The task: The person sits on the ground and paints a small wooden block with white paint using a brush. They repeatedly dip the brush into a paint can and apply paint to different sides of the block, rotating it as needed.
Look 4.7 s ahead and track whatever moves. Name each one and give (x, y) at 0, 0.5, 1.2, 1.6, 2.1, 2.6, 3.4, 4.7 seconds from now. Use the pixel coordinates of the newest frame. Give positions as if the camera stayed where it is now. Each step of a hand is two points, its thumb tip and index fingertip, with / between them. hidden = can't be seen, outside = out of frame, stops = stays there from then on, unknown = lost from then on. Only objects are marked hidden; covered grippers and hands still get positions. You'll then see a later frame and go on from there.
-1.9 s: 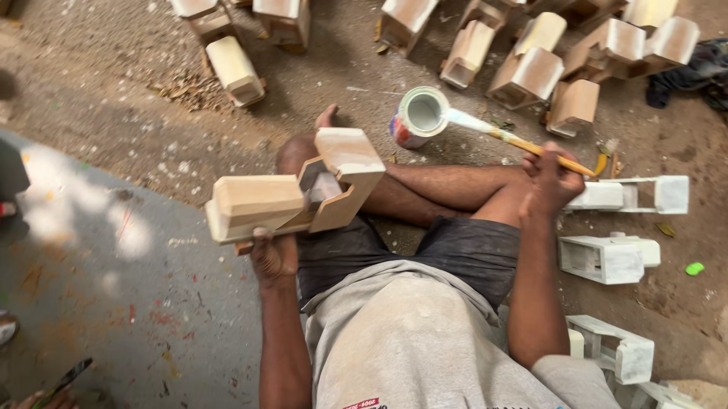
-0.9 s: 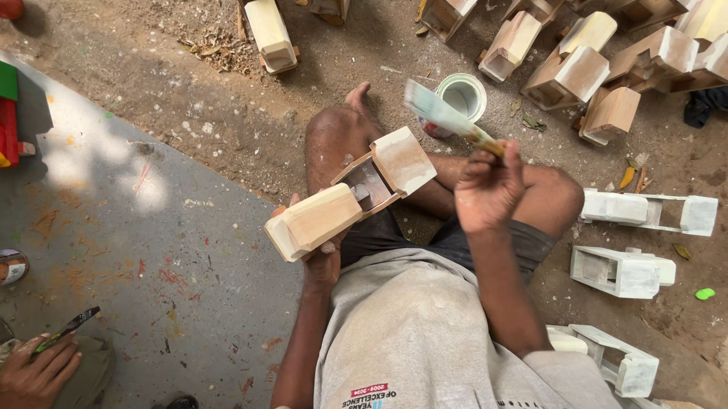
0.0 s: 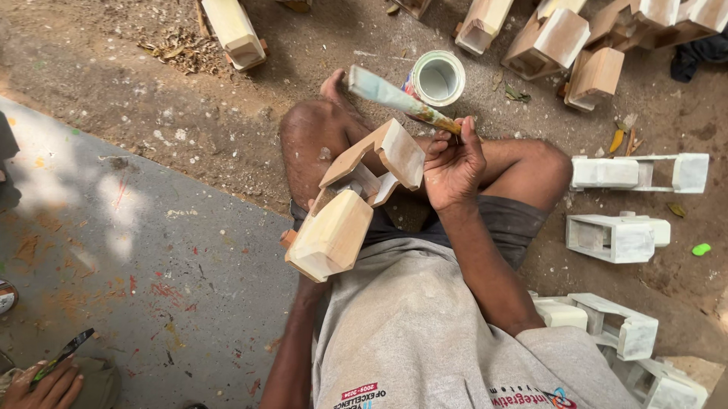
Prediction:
wooden toy truck: (357, 197) (373, 205) (370, 196) (375, 192) (376, 194) (378, 190) (386, 190) (387, 193)
yellow-handled paintbrush: (414, 108) (417, 104) (518, 198) (521, 279) (474, 252) (466, 244) (444, 236) (485, 246)
left hand: (326, 238)/(319, 210) (334, 234)/(335, 214) (351, 253)/(338, 204) (358, 253)/(342, 197) (361, 256)/(343, 195) (364, 254)/(342, 193) (375, 258)/(351, 189) (376, 262)/(349, 188)
right hand: (471, 121)/(465, 123) (474, 121)/(468, 122) (605, 213)/(614, 216) (562, 310)/(581, 302) (476, 276)/(496, 265) (463, 270)/(483, 259) (444, 273)/(450, 252) (502, 285)/(494, 263)

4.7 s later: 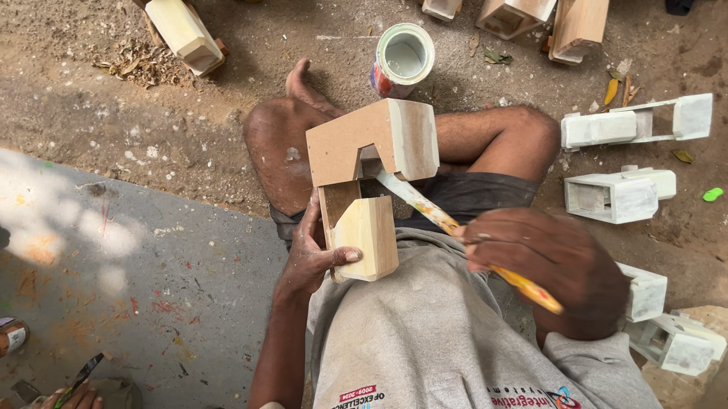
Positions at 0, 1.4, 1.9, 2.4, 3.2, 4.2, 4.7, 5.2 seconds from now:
wooden toy truck: (365, 184) (356, 194) (352, 200) (342, 199) (332, 195) (326, 194) (328, 196) (328, 203)
yellow-handled paintbrush: (460, 233) (438, 233) (464, 230) (452, 250) (458, 252) (455, 251) (465, 263) (469, 270)
left hand: (359, 257)/(328, 182) (332, 268)/(319, 188) (326, 270)/(315, 189) (315, 270)/(312, 190) (312, 270)/(311, 193) (315, 266)/(326, 192) (316, 269)/(326, 196) (309, 273)/(318, 198)
right hand: (482, 271)/(468, 251) (450, 259)/(445, 240) (459, 247)/(465, 228) (465, 282)/(470, 263) (451, 275)/(478, 261) (444, 268)/(475, 258) (453, 280)/(492, 270) (458, 284)/(495, 276)

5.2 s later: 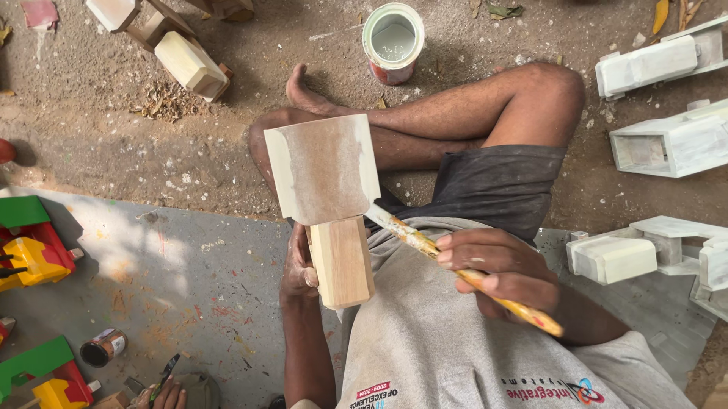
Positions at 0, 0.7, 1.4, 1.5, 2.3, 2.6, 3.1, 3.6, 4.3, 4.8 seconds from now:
wooden toy truck: (330, 207) (330, 210) (344, 215) (346, 214) (348, 218) (334, 216) (323, 194) (310, 177) (310, 167) (316, 159)
yellow-handled paintbrush: (457, 265) (472, 256) (474, 241) (471, 234) (486, 229) (504, 215) (511, 78) (416, 19) (468, 9) (499, 10)
left hand: (315, 278)/(323, 202) (309, 283)/(315, 205) (312, 287)/(319, 195) (312, 287)/(320, 195) (311, 291)/(315, 195) (305, 289)/(307, 193) (311, 250)/(322, 195) (302, 231)/(320, 180) (300, 222)/(317, 177) (309, 216)/(319, 178)
right hand: (452, 278)/(478, 272) (483, 267)/(516, 263) (478, 249)/(505, 236) (470, 241)/(496, 228) (492, 237)/(522, 220) (531, 225)/(565, 211) (554, 79)/(612, 68) (409, 5)/outside outside outside

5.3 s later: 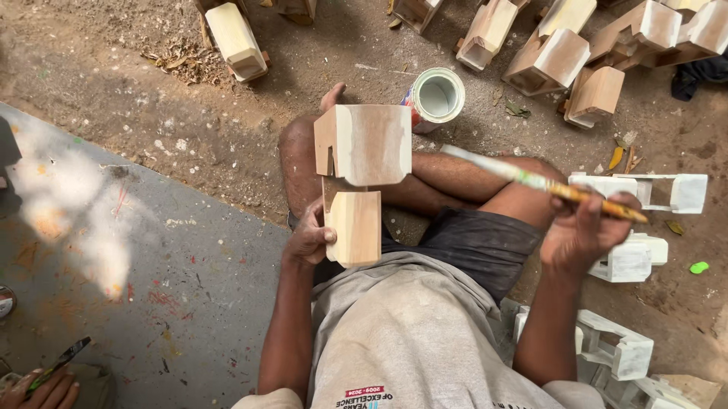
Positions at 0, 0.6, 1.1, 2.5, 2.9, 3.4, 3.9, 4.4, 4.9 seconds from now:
wooden toy truck: (358, 182) (370, 209) (378, 213) (377, 212) (355, 215) (358, 211) (360, 206) (360, 202) (372, 207)
yellow-handled paintbrush: (543, 183) (514, 239) (509, 244) (501, 242) (501, 245) (487, 255) (490, 258) (487, 269) (485, 250)
left hand: (333, 235)/(346, 195) (335, 266)/(358, 208) (339, 271)/(362, 210) (337, 270)/(361, 214) (324, 273)/(360, 217) (326, 269)/(352, 220) (326, 264)/(339, 227) (328, 263)/(343, 214) (335, 267)/(354, 215)
right hand: (596, 200)/(613, 198) (553, 253)/(574, 244) (527, 254)/(555, 246) (519, 251)/(546, 244) (531, 257)/(558, 253) (509, 268)/(538, 262) (509, 273)/(541, 273) (517, 285)/(547, 286) (492, 263)/(521, 258)

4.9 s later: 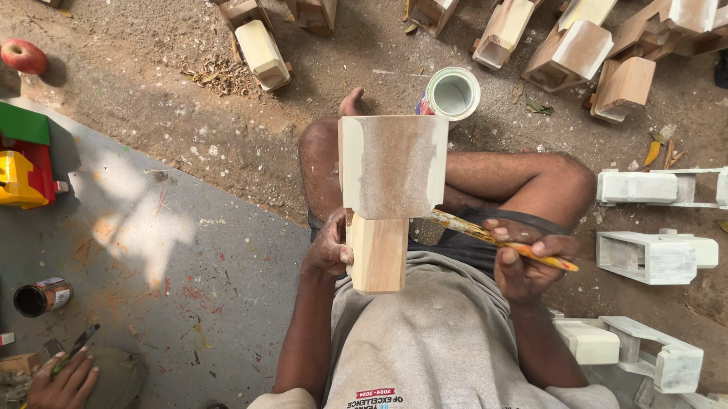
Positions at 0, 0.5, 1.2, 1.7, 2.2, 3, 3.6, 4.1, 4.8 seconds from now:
wooden toy truck: (387, 200) (396, 197) (406, 197) (405, 196) (370, 207) (313, 203) (305, 204) stops
yellow-handled paintbrush: (500, 240) (516, 235) (544, 222) (549, 209) (524, 224) (504, 252) (508, 253) (479, 264) (534, 256)
left hand: (349, 258)/(370, 209) (354, 257)/(377, 205) (361, 267)/(383, 206) (358, 265)/(381, 206) (312, 261)/(357, 201) (276, 254)/(355, 188) (278, 263)/(352, 197) (262, 270)/(337, 202) (282, 263)/(351, 196)
right hand: (508, 253)/(540, 247) (538, 245)/(571, 237) (553, 226)/(581, 218) (559, 212)/(583, 199) (555, 231)/(585, 221) (546, 266)/(581, 256) (536, 272)/(573, 266) (518, 294)/(548, 282) (578, 263)/(618, 253)

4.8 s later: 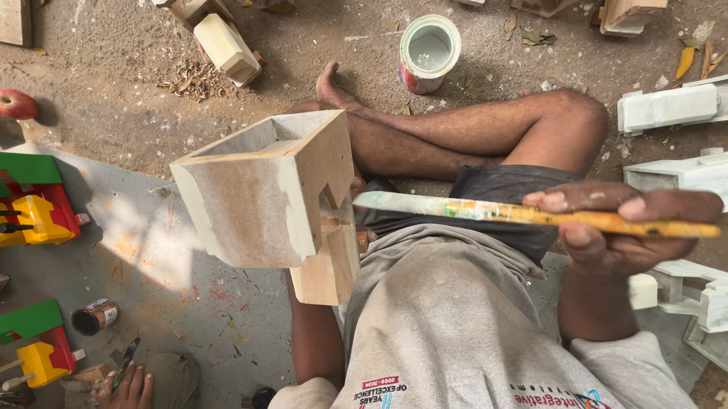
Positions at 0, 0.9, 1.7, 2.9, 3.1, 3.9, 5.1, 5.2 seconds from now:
wooden toy truck: (287, 204) (292, 204) (334, 159) (347, 160) (350, 158) (310, 159) (302, 165) (300, 164)
yellow-handled paintbrush: (532, 216) (478, 224) (544, 163) (388, 102) (404, 87) (456, 60) (469, 38) (477, 34)
left hand: (273, 263)/(337, 181) (280, 256)/(342, 175) (332, 239)/(349, 176) (399, 210)/(340, 154) (371, 218)/(276, 160) (345, 214)/(261, 175) (336, 218)/(249, 177) (335, 218)/(250, 176)
right hand: (582, 217)/(628, 199) (514, 218)/(573, 210) (584, 132)/(579, 133) (346, 123)/(369, 84) (359, 128)/(379, 79) outside (462, 32)/(467, 34) (479, 22)/(482, 27)

